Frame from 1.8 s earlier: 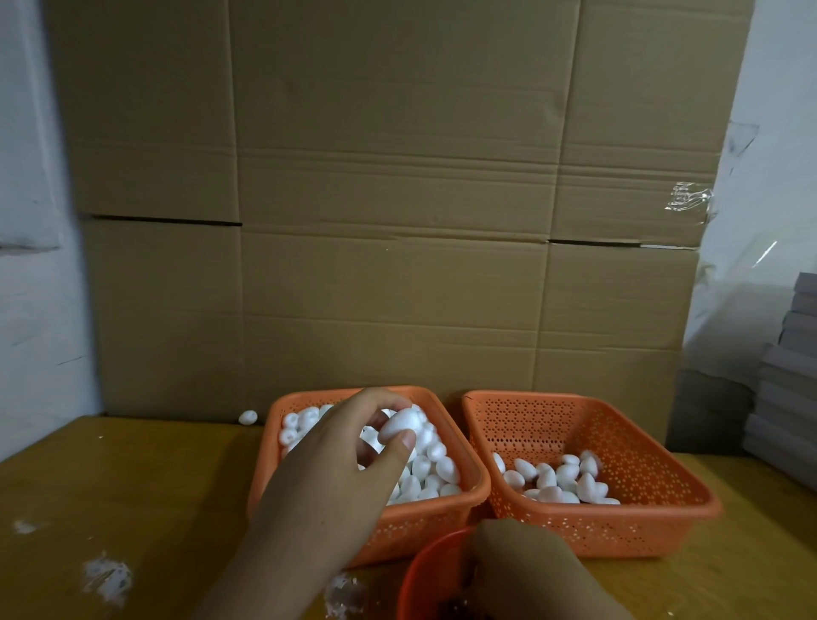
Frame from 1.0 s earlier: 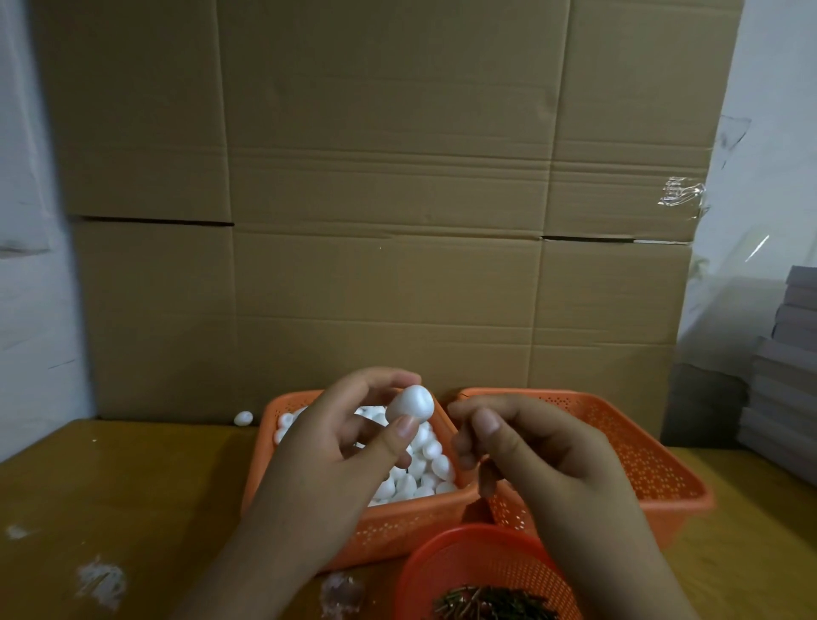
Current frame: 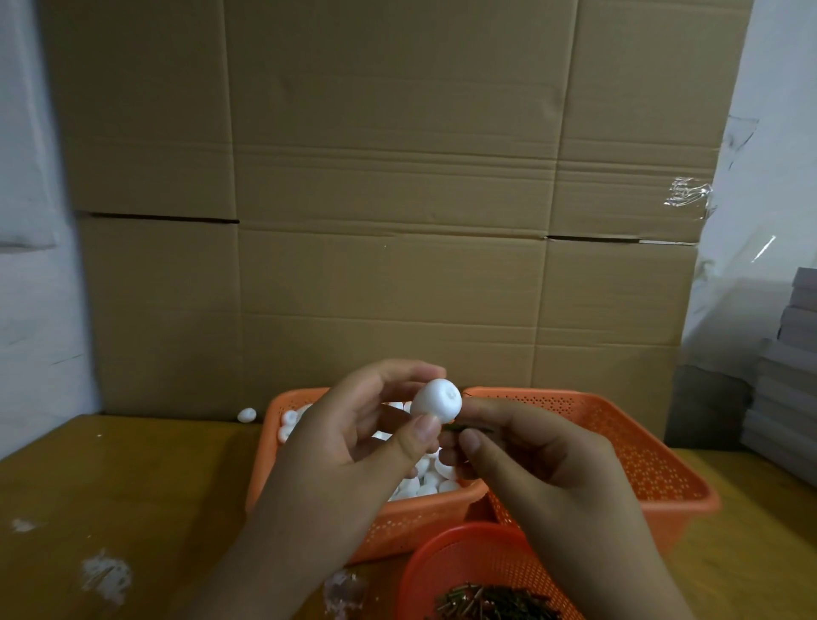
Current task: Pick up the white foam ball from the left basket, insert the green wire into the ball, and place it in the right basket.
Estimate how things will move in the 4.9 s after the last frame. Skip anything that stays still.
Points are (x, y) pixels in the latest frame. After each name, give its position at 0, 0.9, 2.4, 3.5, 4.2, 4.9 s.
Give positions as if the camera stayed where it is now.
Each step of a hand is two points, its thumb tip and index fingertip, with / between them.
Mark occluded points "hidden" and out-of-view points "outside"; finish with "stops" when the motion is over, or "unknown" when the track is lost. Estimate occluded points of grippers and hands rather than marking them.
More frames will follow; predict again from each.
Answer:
white foam ball: (437, 401) (434, 408) (444, 428) (460, 383) (447, 390) (432, 398)
short green wire: (457, 427) (485, 407) (469, 423) (453, 422) (442, 434) (431, 437)
left hand: (449, 421)/(450, 375) (445, 424)/(452, 385) (453, 451)/(469, 414) (448, 430)/(464, 394) (427, 406)/(452, 397) (429, 403)/(442, 390)
right hand: (461, 439)/(438, 408) (521, 422)/(493, 392) (478, 425)/(466, 432) (453, 424)/(430, 439) (442, 440)/(415, 454) (429, 448)/(408, 461)

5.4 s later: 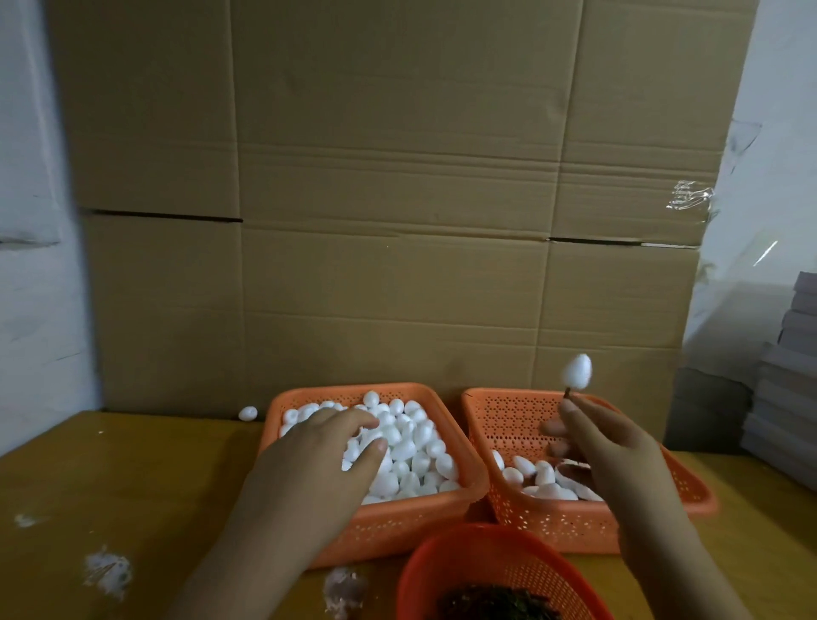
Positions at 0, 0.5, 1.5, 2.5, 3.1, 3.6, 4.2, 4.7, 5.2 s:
white foam ball: (577, 372) (627, 490) stops
white foam ball: hidden hidden hidden (379, 421) (418, 419) (459, 415) (419, 392) (459, 407) (444, 413)

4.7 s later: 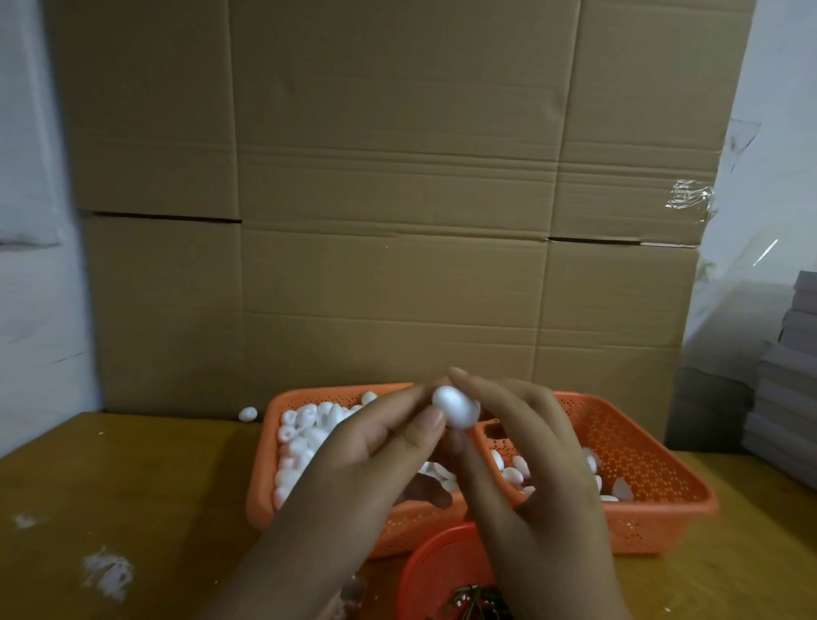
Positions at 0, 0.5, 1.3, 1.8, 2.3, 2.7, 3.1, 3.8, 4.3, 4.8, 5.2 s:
white foam ball: (454, 407) (440, 413) hidden hidden (345, 372) (364, 382) (329, 384) (365, 381) (412, 406) (436, 420) (430, 411)
short green wire: hidden hidden hidden hidden hidden hidden hidden (445, 437) (458, 408) (460, 424) (468, 415)
left hand: (446, 408)/(479, 382) (474, 439)/(463, 397) unknown
right hand: (438, 434)/(434, 371) (453, 428)/(450, 404) unknown

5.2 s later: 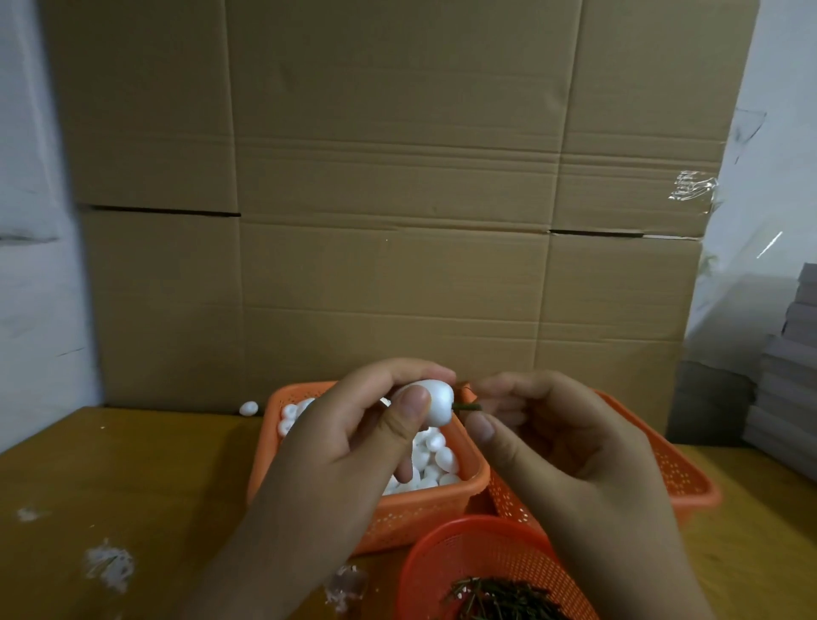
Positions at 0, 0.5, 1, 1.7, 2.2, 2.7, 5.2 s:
white foam ball: (430, 403) (432, 406) (438, 410) (452, 383) (463, 391) (471, 409) (558, 441)
left hand: (432, 395)/(463, 377) (435, 398)/(461, 388) (436, 408)/(466, 393) (457, 422)/(470, 381) (457, 425)/(465, 399) (467, 430)/(464, 433) unknown
right hand: (471, 438)/(465, 388) (468, 424)/(459, 429) (459, 424)/(460, 435) (481, 417)/(440, 422) (476, 392)/(471, 388) (486, 413)/(468, 398) unknown

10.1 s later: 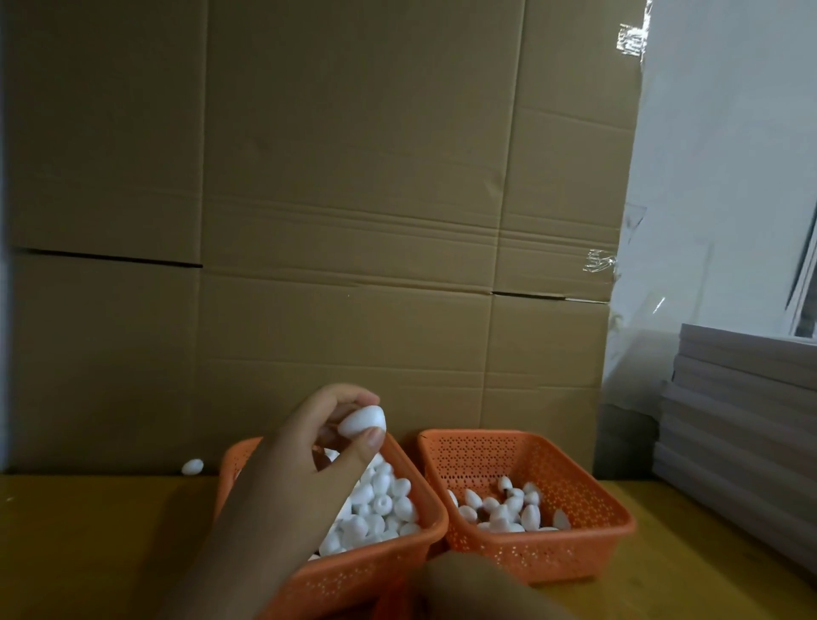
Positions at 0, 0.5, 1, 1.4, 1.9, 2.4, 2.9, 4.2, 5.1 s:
white foam ball: hidden hidden hidden hidden (362, 423) (381, 423) (384, 434) (402, 440) (400, 444)
short green wire: hidden hidden hidden hidden (423, 446) (433, 435) (443, 430) (432, 440) (431, 442)

